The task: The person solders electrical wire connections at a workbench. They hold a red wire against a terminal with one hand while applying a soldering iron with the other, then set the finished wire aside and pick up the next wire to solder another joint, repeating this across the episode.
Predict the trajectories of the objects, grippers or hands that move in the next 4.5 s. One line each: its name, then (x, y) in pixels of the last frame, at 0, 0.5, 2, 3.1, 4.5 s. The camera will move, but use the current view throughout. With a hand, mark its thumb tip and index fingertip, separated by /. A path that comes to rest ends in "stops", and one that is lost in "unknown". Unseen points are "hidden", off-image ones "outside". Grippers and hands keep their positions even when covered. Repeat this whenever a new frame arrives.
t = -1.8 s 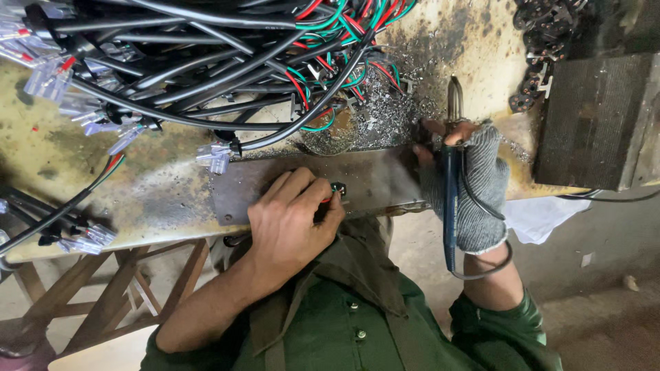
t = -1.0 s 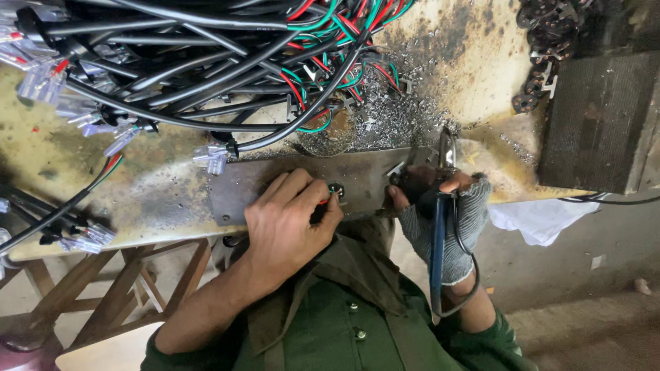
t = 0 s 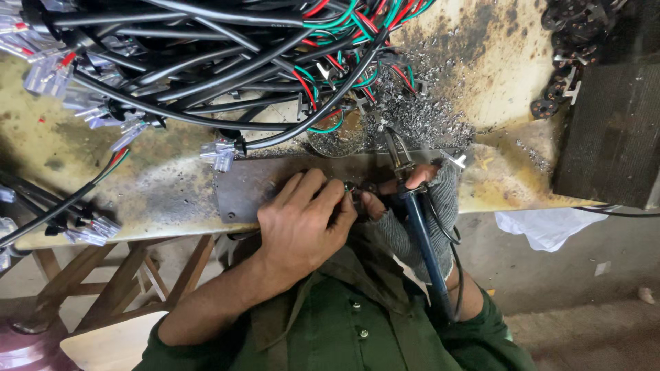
blue-handled soldering iron: (415, 211) (410, 211) (425, 214) (411, 216) (416, 233)
black cable with red and green wires and clear connector: (335, 208) (257, 254) (211, 5) stops
black cable with red and green wires and clear connector: (54, 211) (54, 211) (333, 220) (325, 213) (324, 209)
left hand: (346, 196)/(334, 199) (275, 260)/(257, 234) (341, 230)/(333, 222) (344, 203)/(336, 198) (346, 202)/(339, 194)
right hand: (367, 199)/(407, 183) (360, 193)/(403, 178) (365, 208)/(409, 191) (360, 203)/(396, 191) (387, 218)/(411, 203)

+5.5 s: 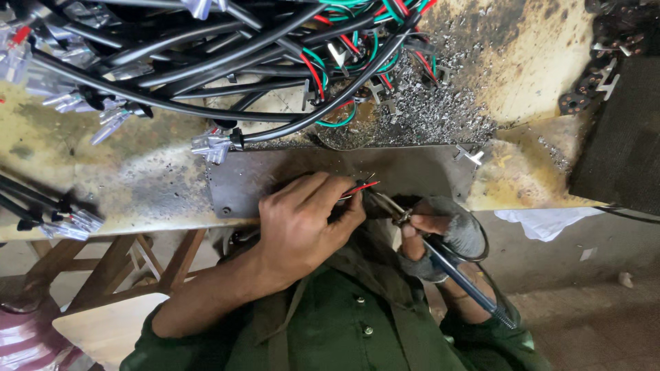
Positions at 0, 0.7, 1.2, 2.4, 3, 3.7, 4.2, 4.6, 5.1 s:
blue-handled soldering iron: (433, 247) (432, 255) (440, 252) (429, 243) (403, 246) (404, 248) (406, 248) (404, 248) (419, 206)
black cable with red and green wires and clear connector: (338, 203) (346, 200) (349, 200) (347, 198) (348, 196) (346, 199) (347, 200) (350, 199) (353, 192)
right hand: (400, 229)/(412, 225) (407, 230)/(413, 226) (413, 223)/(417, 230) (410, 220)/(415, 216) (378, 228)/(392, 217) (379, 237)/(394, 222) (379, 236)/(398, 221) (387, 236)/(393, 220) (367, 192)/(414, 176)

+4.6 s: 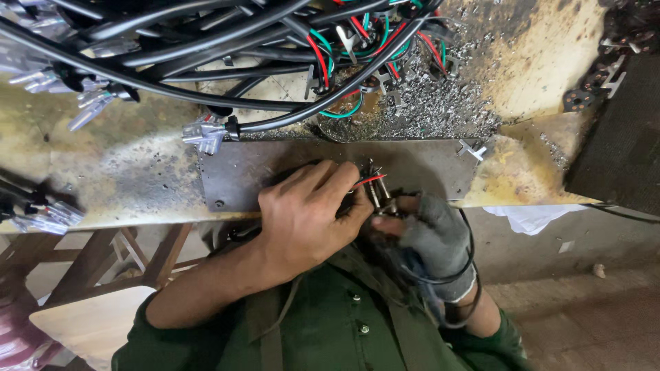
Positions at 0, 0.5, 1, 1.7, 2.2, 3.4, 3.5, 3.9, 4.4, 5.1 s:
blue-handled soldering iron: (400, 242) (418, 200) (407, 224) (431, 196) (434, 189) (425, 198) (420, 199) (413, 200) (386, 210) (391, 223)
black cable with red and green wires and clear connector: (349, 193) (352, 185) (344, 183) (337, 198) (332, 197) (223, 189) (223, 190) (310, 192) (315, 206) (329, 196)
small switch terminal with metal bracket: hidden hidden hidden (367, 171) (365, 173) hidden hidden (352, 173) (343, 180) (345, 181)
left hand: (359, 187)/(347, 185) (353, 200)/(349, 175) (353, 199)/(351, 167) (362, 188)/(357, 181) (359, 187)/(354, 179) (331, 114)/(314, 128) (332, 114)/(316, 125) (333, 174)/(325, 174) (342, 194)/(340, 189) (337, 192)/(325, 192)
right hand: (384, 230)/(390, 214) (365, 186)/(415, 170) (368, 211)/(391, 186) (378, 174)/(428, 155) (375, 171)/(429, 150) (369, 177)/(423, 165) (366, 181)/(418, 166) (353, 190)/(398, 173) (345, 201)/(381, 180) (376, 207)/(391, 185)

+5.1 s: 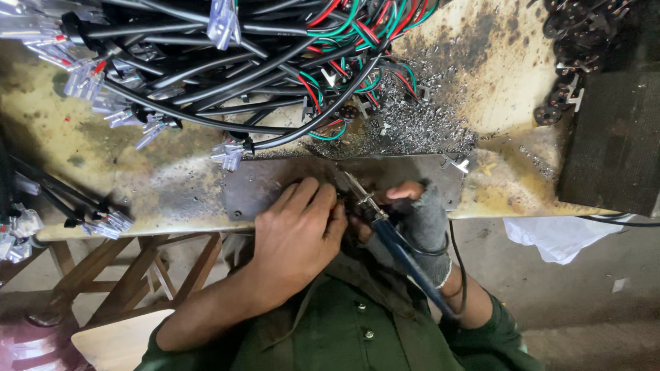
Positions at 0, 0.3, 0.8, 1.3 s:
blue-handled soldering iron: (392, 237) (397, 261) (407, 268) (416, 268)
right hand: (376, 222)/(391, 203) (384, 237)/(394, 234) (394, 236)/(402, 236) (398, 239)/(404, 238)

